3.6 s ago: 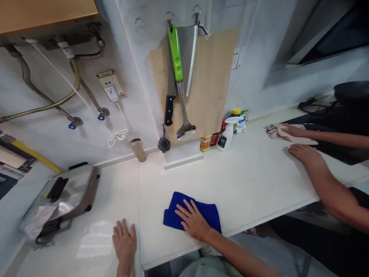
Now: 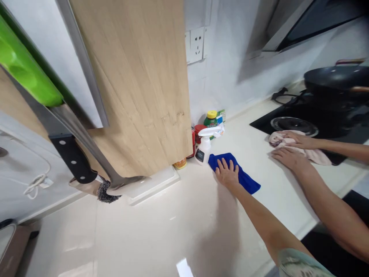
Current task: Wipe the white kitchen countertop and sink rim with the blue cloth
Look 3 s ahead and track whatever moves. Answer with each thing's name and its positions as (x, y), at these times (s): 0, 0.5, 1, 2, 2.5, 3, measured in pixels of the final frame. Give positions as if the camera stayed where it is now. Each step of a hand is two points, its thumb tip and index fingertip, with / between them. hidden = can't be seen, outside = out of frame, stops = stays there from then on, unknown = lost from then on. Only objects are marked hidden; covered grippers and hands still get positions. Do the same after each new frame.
blue cloth: (234, 172) (231, 169) (224, 208) outside outside outside
right hand: (217, 169)/(219, 161) (215, 164)/(217, 158) (207, 204)/(210, 191) outside outside outside

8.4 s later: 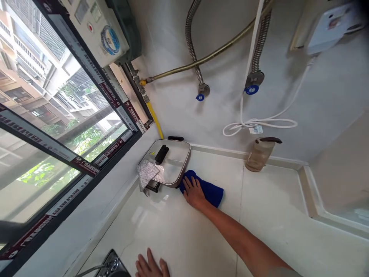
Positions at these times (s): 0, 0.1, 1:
blue cloth: (201, 190) (202, 195) (162, 194)
right hand: (184, 191)/(183, 181) (184, 198)/(183, 186) (150, 199)/(150, 192)

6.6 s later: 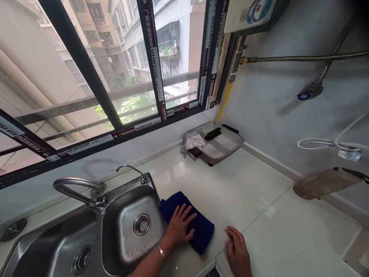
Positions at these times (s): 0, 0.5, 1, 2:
blue cloth: (187, 221) (170, 183) (161, 164) (188, 234)
left hand: (192, 233)/(197, 215) (178, 187)/(179, 177) (170, 165)/(169, 158) (200, 248)/(196, 224)

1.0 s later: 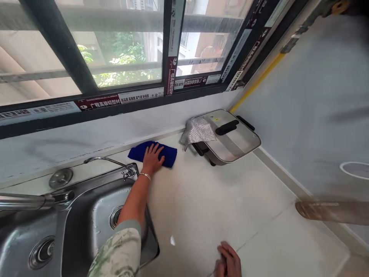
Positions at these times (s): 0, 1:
blue cloth: (153, 154) (176, 249)
left hand: (163, 157)/(164, 147) (188, 265)/(188, 239)

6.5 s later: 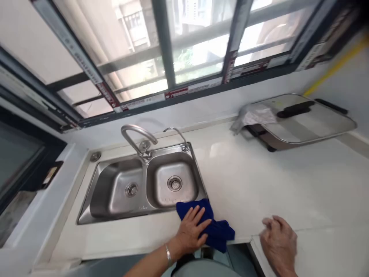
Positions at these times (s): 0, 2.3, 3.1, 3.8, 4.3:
blue cloth: (204, 225) (224, 127) (256, 179) (241, 199) (241, 202)
left hand: (205, 236)/(211, 220) (233, 129)/(231, 125) (263, 190)/(269, 178) (234, 193)/(240, 189) (238, 185)/(242, 182)

